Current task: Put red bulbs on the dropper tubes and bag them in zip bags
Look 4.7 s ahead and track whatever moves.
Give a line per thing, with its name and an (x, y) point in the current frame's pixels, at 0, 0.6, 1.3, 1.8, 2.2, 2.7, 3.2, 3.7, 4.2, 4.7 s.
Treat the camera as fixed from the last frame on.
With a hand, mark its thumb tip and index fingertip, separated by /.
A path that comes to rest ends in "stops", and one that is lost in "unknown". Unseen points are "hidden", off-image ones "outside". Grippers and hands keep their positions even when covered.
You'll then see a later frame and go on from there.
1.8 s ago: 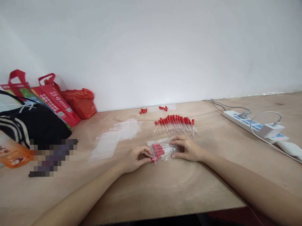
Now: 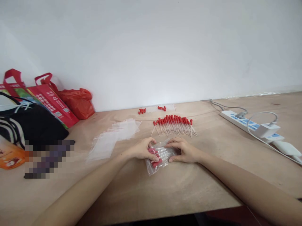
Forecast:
clear zip bag: (160, 157) (136, 146) (141, 127) stops
clear zip bag: (103, 146) (103, 146) (103, 146) (123, 147) (144, 148) (157, 156) (154, 159) stops
dropper with red bulb: hidden hidden hidden hidden hidden hidden hidden hidden (160, 127) (176, 144)
left hand: (159, 161)/(156, 146) (135, 149)/(131, 145) (130, 131)/(124, 127) unknown
right hand: (170, 164)/(164, 148) (171, 164)/(164, 147) (171, 164)/(164, 147) (171, 164)/(164, 148) (170, 163)/(164, 144) (173, 174)/(166, 157) (175, 173)/(166, 164) (156, 127)/(154, 126) (160, 125)/(157, 125) (181, 142)/(173, 143)

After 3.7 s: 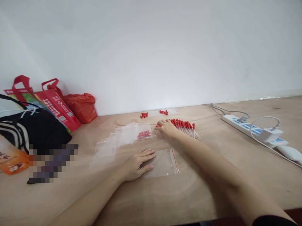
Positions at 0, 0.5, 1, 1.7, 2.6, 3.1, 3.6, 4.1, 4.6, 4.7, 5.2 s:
clear zip bag: (161, 163) (161, 163) (161, 163) (164, 158) (166, 158) (164, 157) (163, 156) (165, 155) stops
dropper with red bulb: hidden (163, 131) (180, 148) (172, 152) (164, 157) stops
dropper with red bulb: hidden hidden hidden hidden hidden (163, 128) (175, 127) (175, 145) (186, 139) (184, 141) (166, 151)
right hand: (159, 130)/(156, 130) (163, 128)/(160, 129) (184, 146)/(176, 147) (174, 151)/(177, 147) (175, 148)/(175, 152) (159, 123)/(163, 122) (176, 115)/(175, 119) (184, 134)/(185, 139) (193, 128)/(195, 133) (190, 131)/(192, 135) (175, 150)/(177, 148)

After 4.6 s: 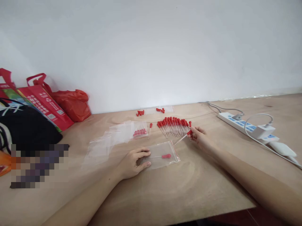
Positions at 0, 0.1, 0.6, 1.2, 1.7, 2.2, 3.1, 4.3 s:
dropper with red bulb: (183, 137) (180, 140) (162, 150) (160, 152) (160, 152) (160, 152) hidden hidden
dropper with red bulb: (151, 129) (151, 129) (151, 129) (151, 129) (150, 130) (182, 136) (164, 149) hidden
left hand: (150, 163)/(152, 155) (150, 163)/(152, 155) (150, 162)/(152, 149) (149, 162)/(145, 159) (148, 165)/(144, 160) (149, 165)/(151, 154) (153, 163)/(156, 148) (152, 164)/(157, 150)
right hand: (190, 127)/(191, 131) (187, 129)/(188, 133) (172, 149)/(174, 146) (167, 134)/(165, 135) (150, 127)/(150, 125) (186, 121)/(188, 123) (170, 147)/(171, 150) (179, 110)/(178, 113)

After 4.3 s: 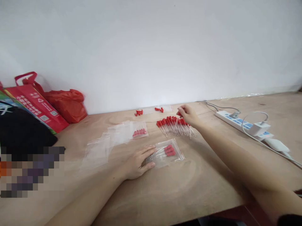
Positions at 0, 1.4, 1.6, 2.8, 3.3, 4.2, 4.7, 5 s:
dropper with red bulb: (177, 121) (164, 148) (164, 148) (163, 147) (163, 147) hidden hidden hidden
dropper with red bulb: hidden hidden hidden (188, 136) (175, 141) (165, 147) hidden hidden
left hand: (154, 164)/(158, 150) (154, 163)/(157, 147) (154, 163)/(158, 147) (153, 163)/(159, 153) (154, 163)/(159, 152) (152, 162)/(160, 152) (154, 155)/(159, 148) (171, 150)/(170, 136)
right hand: (178, 109)/(177, 112) (169, 141)/(171, 142) unknown

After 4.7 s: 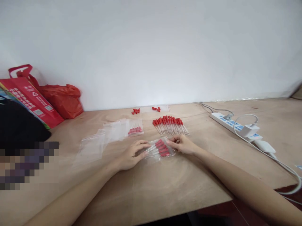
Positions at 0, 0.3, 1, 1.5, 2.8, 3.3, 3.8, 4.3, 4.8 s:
clear zip bag: (158, 149) (155, 149) (143, 143) hidden (128, 128) stops
clear zip bag: hidden hidden hidden hidden (125, 152) (157, 158) (154, 159) (154, 159) (159, 159)
dropper with red bulb: hidden hidden hidden hidden hidden (166, 122) (167, 118) (178, 136) (174, 142)
left hand: (147, 153)/(153, 146) (165, 148)/(164, 135) (140, 131)/(137, 126) unknown
right hand: (167, 142)/(170, 145) (163, 147)/(164, 144) (166, 143)/(167, 141) (166, 143)/(167, 141) (175, 130)/(174, 131) (164, 116)/(164, 116) (166, 109)/(166, 112) (183, 123)/(183, 128) (180, 129)/(180, 134)

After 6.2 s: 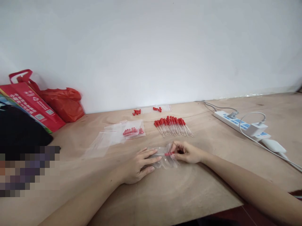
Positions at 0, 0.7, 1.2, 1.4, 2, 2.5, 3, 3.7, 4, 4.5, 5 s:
clear zip bag: (160, 158) (162, 151) stops
dropper with red bulb: hidden hidden (169, 121) (169, 120) (176, 136) (164, 146) (162, 149) stops
dropper with red bulb: hidden hidden hidden hidden hidden hidden hidden (178, 120) (182, 134) (167, 146) (161, 147)
left hand: (152, 168)/(161, 158) (147, 159)/(153, 157) (147, 161)/(156, 160) (147, 162)/(157, 160) (147, 162)/(156, 160) (147, 161)/(156, 160) (147, 161)/(156, 160) (149, 169)/(159, 162) stops
right hand: (172, 157)/(173, 155) (171, 143)/(173, 148) (167, 117)/(168, 117) (167, 114)/(168, 115) (184, 127)/(184, 130) (170, 144)/(170, 144) (174, 131)/(173, 133) (177, 110)/(176, 114) (189, 121)/(188, 126) (172, 144)/(173, 142) (174, 134)/(172, 138)

